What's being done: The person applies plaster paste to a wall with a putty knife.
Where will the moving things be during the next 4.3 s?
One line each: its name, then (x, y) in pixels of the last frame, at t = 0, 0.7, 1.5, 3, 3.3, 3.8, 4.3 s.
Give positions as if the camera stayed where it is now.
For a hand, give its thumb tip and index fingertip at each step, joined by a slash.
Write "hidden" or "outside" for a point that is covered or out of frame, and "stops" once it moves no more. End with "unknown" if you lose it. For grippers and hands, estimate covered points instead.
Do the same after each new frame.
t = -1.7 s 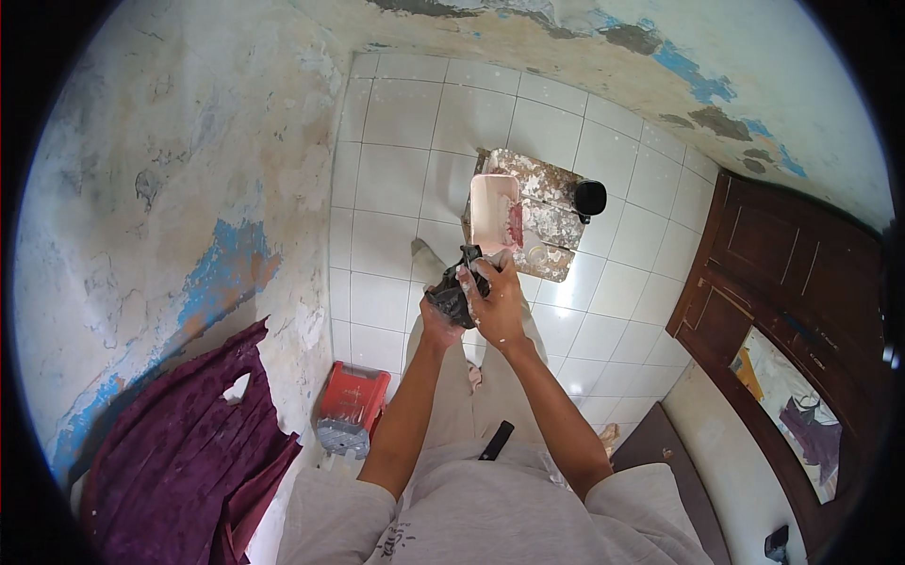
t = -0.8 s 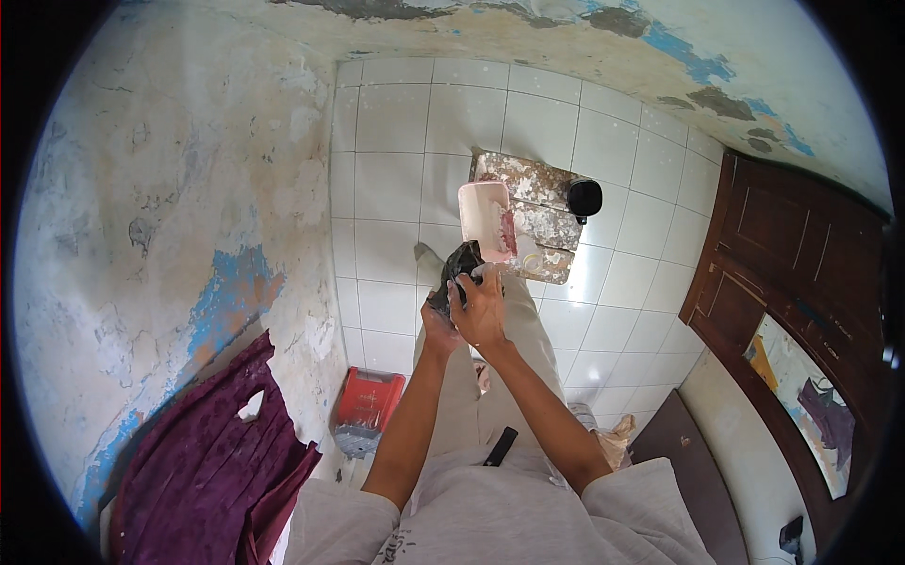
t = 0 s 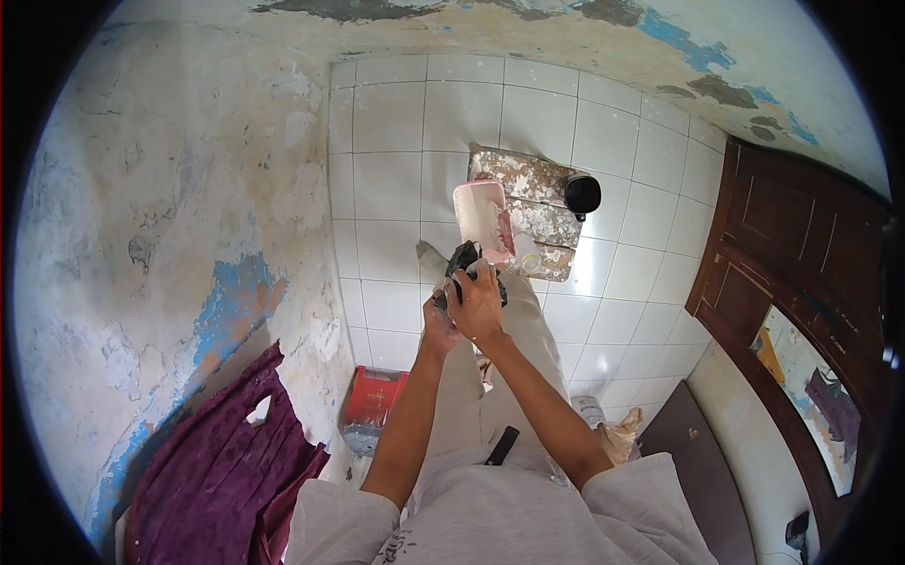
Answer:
black plastic bag: (464, 266) (462, 263) (463, 264) (465, 237) (464, 236) (467, 243) (466, 244)
left hand: (442, 288)/(455, 279) (443, 287)/(458, 276) (446, 284)/(463, 277) (446, 255)/(464, 246) (446, 258)/(465, 249) unknown
right hand: (450, 285)/(458, 273) (450, 283)/(456, 270) (452, 286)/(457, 272) (452, 261)/(457, 245) (452, 260)/(458, 246) (455, 265)/(461, 254) (453, 269)/(459, 254)

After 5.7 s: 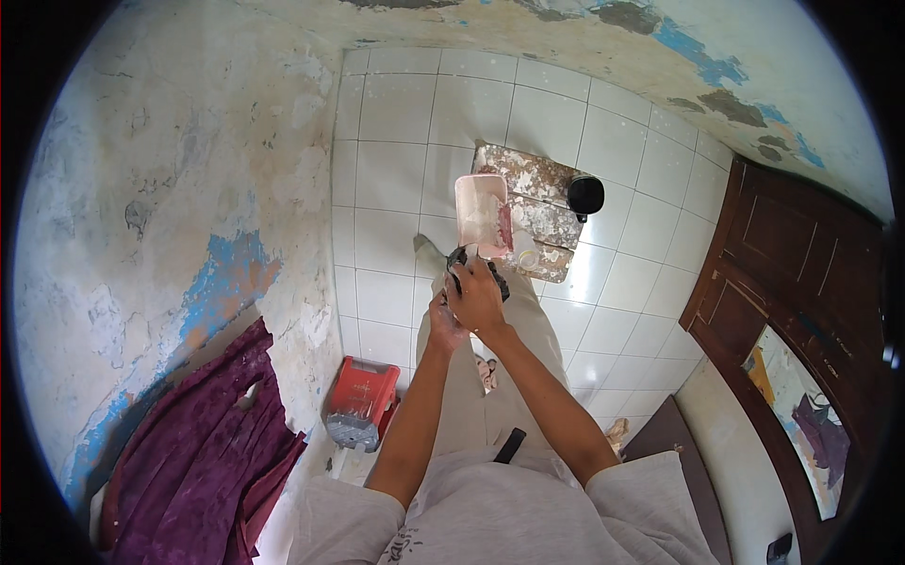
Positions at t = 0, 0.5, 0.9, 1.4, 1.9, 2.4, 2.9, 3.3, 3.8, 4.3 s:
black plastic bag: (462, 264) (459, 274) (495, 262) (543, 200) (536, 206) stops
pink plastic tub: (482, 216) (482, 216) (482, 216) (482, 216) (478, 216) (452, 221) (360, 278) (340, 333) (326, 345) (304, 348)
red putty knife: (503, 225) (503, 225) (503, 225) (503, 225) (503, 225) (475, 220) (363, 336) (324, 409) (285, 418) (274, 414)
left hand: (443, 282)/(461, 275) (435, 273)/(462, 258) (447, 240)/(481, 232) (454, 229)/(479, 221) (458, 225)/(450, 218) (434, 238)/(432, 233) (314, 318)/(345, 268) (246, 333)/(316, 290) (237, 342)/(298, 299) (228, 345)/(272, 309)
right hand: (447, 282)/(454, 267) (437, 315)/(442, 302) (493, 311)/(500, 308) (537, 230)/(543, 221) (553, 260)/(572, 239) (532, 266)/(553, 244) (394, 345)/(391, 310) (348, 438)/(343, 430) (310, 444)/(315, 441) (285, 434)/(300, 435)

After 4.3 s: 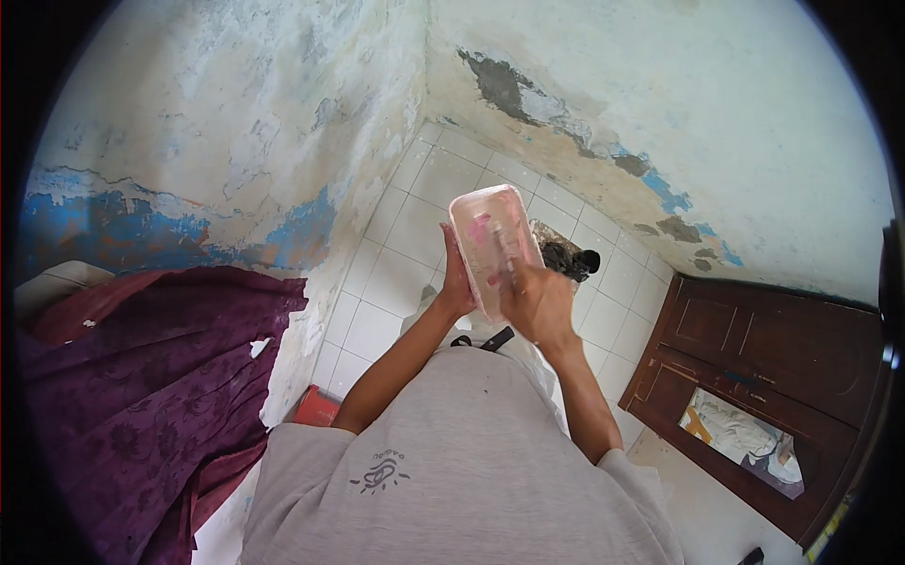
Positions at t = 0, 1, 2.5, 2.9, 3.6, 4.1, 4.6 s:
pink plastic tub: (496, 250) (504, 247) (552, 244) (561, 251) (542, 226) (499, 197) (472, 182)
red putty knife: (505, 258) (491, 262) (592, 250) (594, 260) (560, 238) (515, 180) (498, 174)
left hand: (441, 226)/(498, 217) (447, 221)/(502, 215) (504, 212)/(550, 210) (518, 225)/(560, 215) (494, 198)/(541, 196) (456, 164)/(507, 167) (431, 152)/(486, 155)
right hand: (504, 275)/(516, 277) (494, 275)/(506, 279) (575, 270)/(580, 262) (577, 274)/(584, 271) (550, 251)/(554, 247) (508, 203)/(519, 211) (490, 201)/(501, 201)

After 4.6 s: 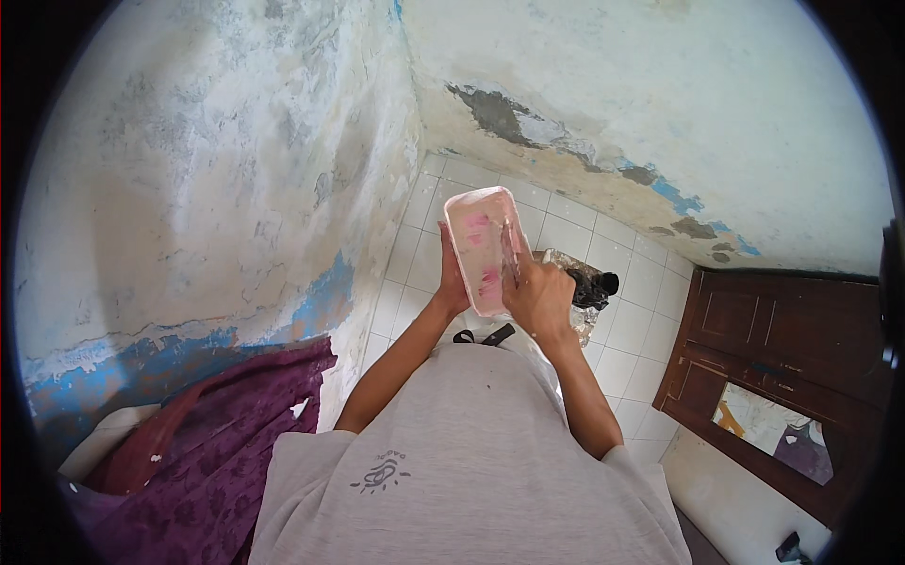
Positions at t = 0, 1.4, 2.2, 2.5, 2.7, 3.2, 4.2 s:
red putty knife: (511, 254) (507, 235) (521, 237) (514, 232) (530, 240) (494, 249) (523, 248)
right hand: (506, 275)/(516, 272) (507, 252)/(516, 253) (513, 260)/(522, 261) (509, 252)/(520, 255) (524, 258)/(534, 264) (500, 266)/(509, 269) (523, 265)/(534, 272)

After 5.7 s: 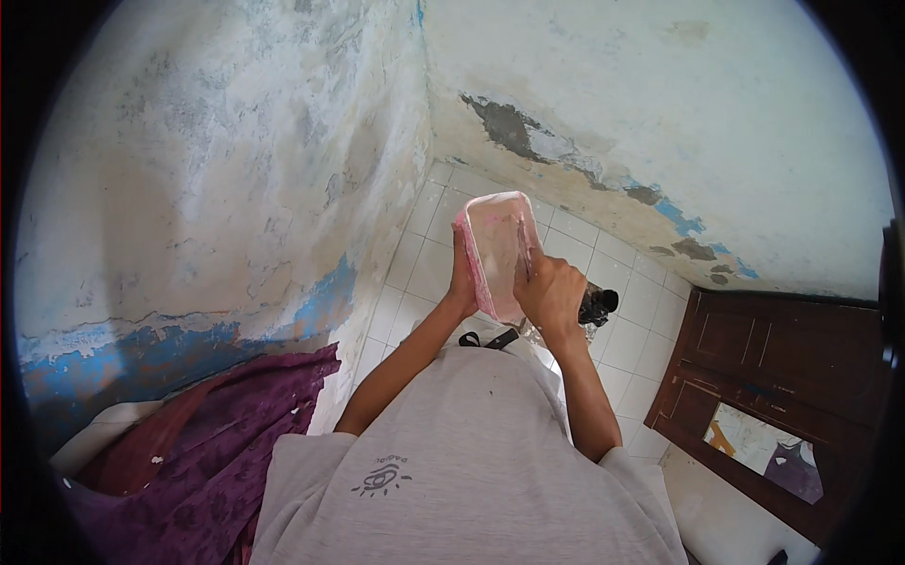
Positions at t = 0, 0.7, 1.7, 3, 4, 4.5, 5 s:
pink plastic tub: (501, 257) (487, 259) (483, 243) (509, 153) (504, 146) (516, 146) (517, 148)
red putty knife: (525, 250) (488, 251) (492, 245) (530, 145) (531, 130) (516, 136) (525, 127)
left hand: (453, 223)/(505, 215) (438, 226)/(492, 220) (430, 213)/(478, 206) (466, 130)/(508, 125) (465, 121)/(505, 118) (472, 122)/(509, 120) (473, 120)/(511, 118)
right hand: (516, 270)/(526, 272) (485, 271)/(497, 271) (500, 255)/(502, 237) (532, 161)/(538, 136) (529, 146)/(531, 122) (522, 155)/(526, 117) (524, 147)/(527, 114)

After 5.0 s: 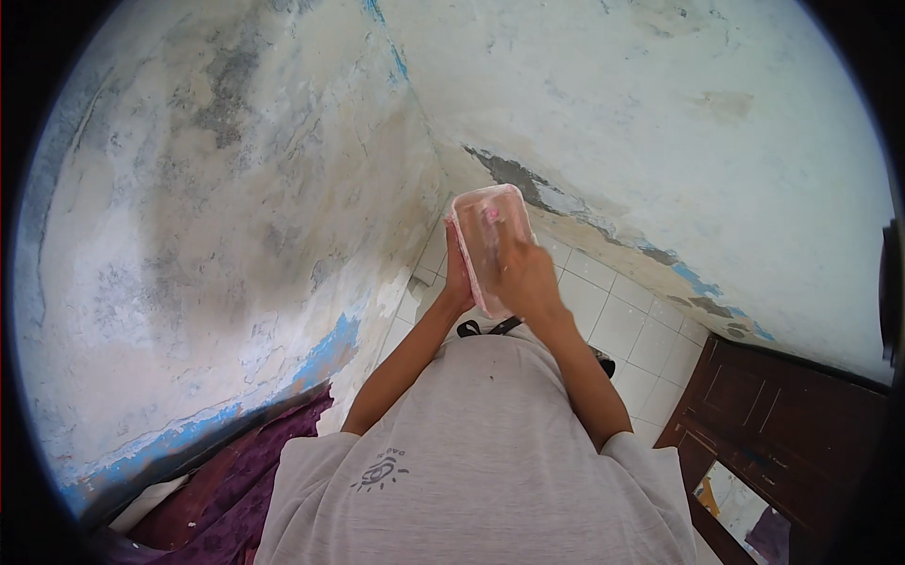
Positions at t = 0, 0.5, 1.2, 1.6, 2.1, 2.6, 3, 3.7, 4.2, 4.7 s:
pink plastic tub: (493, 250) (492, 254) (501, 253) (500, 253) (490, 253) (487, 252) (488, 255) (490, 254) (468, 248) (404, 237)
red putty knife: (496, 237) (510, 230) (496, 255) (483, 259) (491, 240) (507, 245) (509, 247) (510, 248) (501, 241) (439, 154)
left hand: (444, 221)/(492, 209) (443, 223)/(493, 207) (450, 225)/(502, 214) (448, 227)/(499, 217) (443, 227)/(492, 215) (439, 229)/(489, 215) (442, 229)/(492, 215) (442, 229)/(489, 215) (422, 229)/(475, 214) (352, 231)/(397, 208)
right hand: (493, 261)/(500, 221) (512, 252)/(516, 216) (494, 281)/(501, 247) (488, 275)/(495, 241) (492, 261)/(500, 234) (500, 264)/(512, 237) (508, 263)/(517, 235) (501, 266)/(509, 238) (505, 257)/(510, 232) (446, 155)/(444, 131)

